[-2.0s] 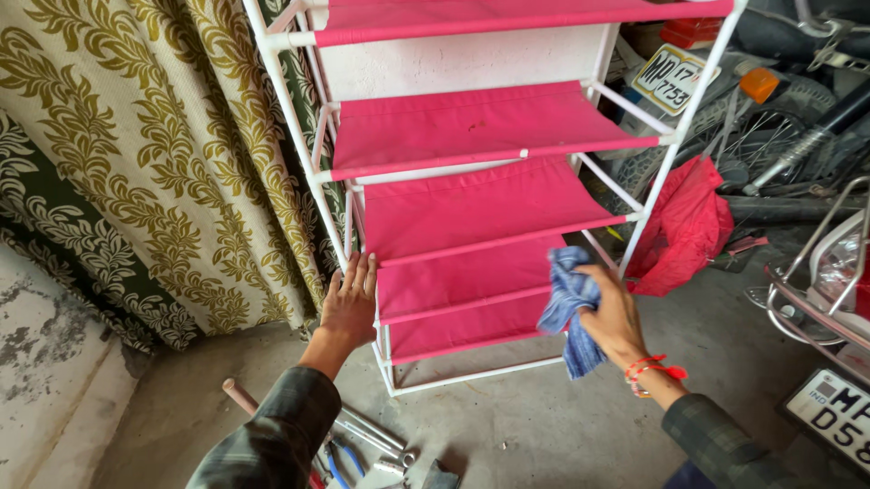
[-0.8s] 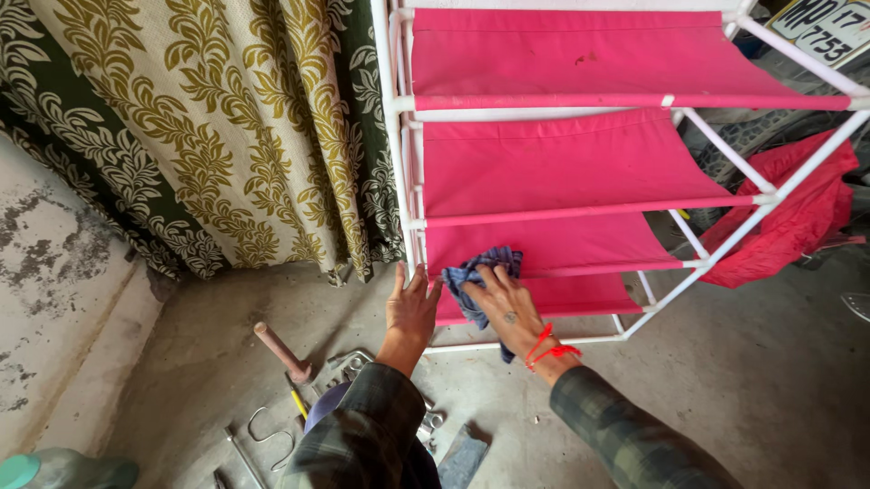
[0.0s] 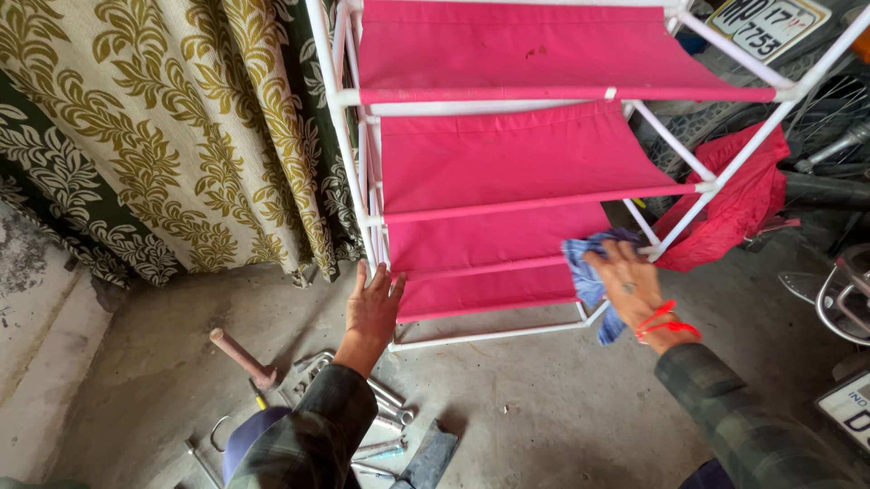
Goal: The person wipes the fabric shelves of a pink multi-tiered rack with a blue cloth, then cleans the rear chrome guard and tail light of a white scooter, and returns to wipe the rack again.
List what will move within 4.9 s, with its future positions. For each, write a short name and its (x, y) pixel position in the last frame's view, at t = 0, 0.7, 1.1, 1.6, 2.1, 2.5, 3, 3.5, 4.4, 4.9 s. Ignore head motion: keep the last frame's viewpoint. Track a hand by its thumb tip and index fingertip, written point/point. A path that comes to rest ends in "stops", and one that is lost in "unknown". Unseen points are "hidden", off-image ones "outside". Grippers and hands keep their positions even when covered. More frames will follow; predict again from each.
blue striped cloth: (593, 272) (496, 281) (432, 287) (616, 276) (484, 281) (448, 291) (567, 281) (425, 294) (415, 315) (415, 316)
left hand: (390, 309)/(403, 272) (394, 308)/(406, 273) (395, 311)/(402, 279) (395, 305)/(408, 269) (398, 306)/(408, 271) (398, 306)/(407, 271) (399, 304)/(407, 269) (398, 306)/(402, 277) (392, 351)/(398, 319) (387, 352)/(397, 323)
right hand: (609, 273)/(588, 255) (500, 303)/(480, 272) (452, 304)/(423, 279) (635, 284)/(616, 250) (493, 300)/(472, 265) (472, 306)/(442, 281) (579, 299)/(560, 260) (433, 314)/(408, 282) (438, 334)/(416, 299) (430, 326)/(407, 306)

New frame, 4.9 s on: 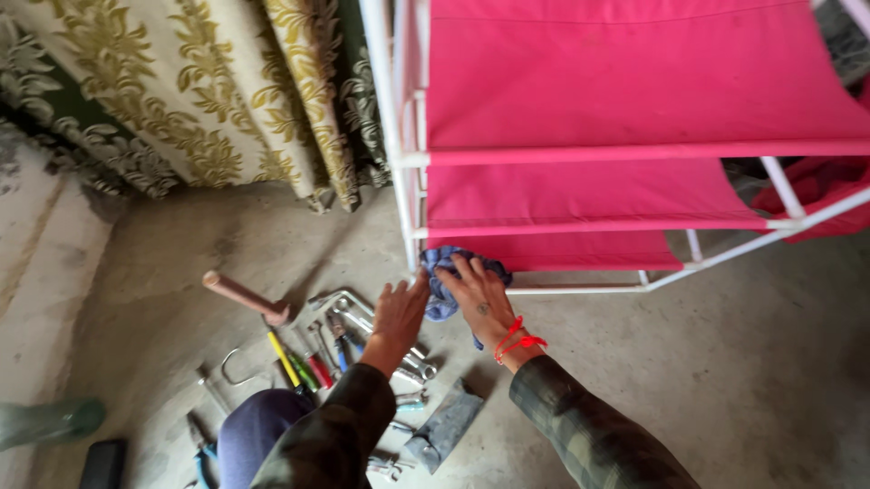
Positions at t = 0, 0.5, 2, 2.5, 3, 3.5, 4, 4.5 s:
blue striped cloth: (449, 280) (569, 281) (578, 290) (582, 297) (465, 303) (464, 274) (500, 340) (558, 353)
left hand: (413, 312)/(426, 281) (409, 314)/(426, 268) (408, 315)/(422, 273) (408, 322)/(424, 269) (425, 305)/(426, 250) (438, 243)/(422, 183) (476, 228)/(466, 154) (515, 287)/(539, 218)
right hand: (465, 293)/(440, 268) (588, 290)/(571, 268) (605, 278)/(584, 252) (601, 285)/(595, 244) (496, 288)/(478, 236) (468, 223)/(473, 161) (468, 304)/(480, 173) (524, 325)/(550, 199)

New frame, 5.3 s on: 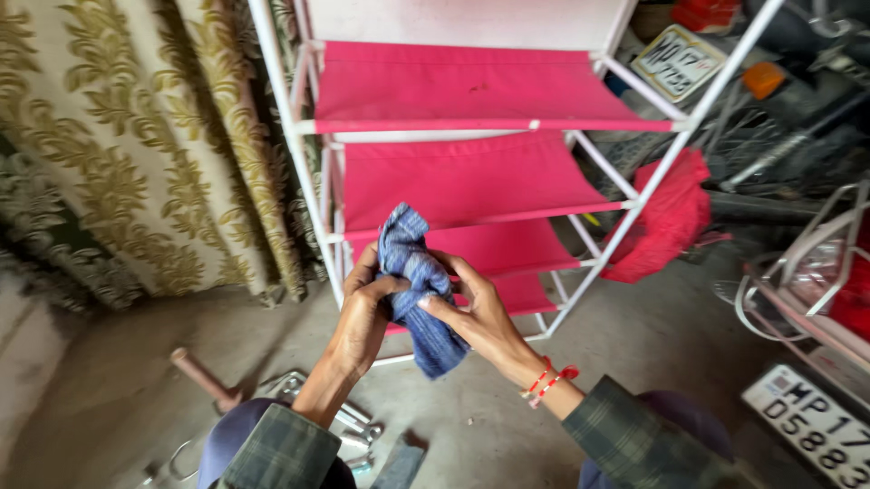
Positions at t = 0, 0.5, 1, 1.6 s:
blue striped cloth: (419, 291) (445, 295) (447, 300) (433, 376)
left hand: (403, 285)/(404, 246) (444, 256)/(432, 242) (452, 259)/(439, 252) (398, 222)/(416, 192)
right hand: (423, 301)/(425, 255) (467, 280)/(450, 270) (477, 286)/(474, 253) (552, 234)/(515, 195)

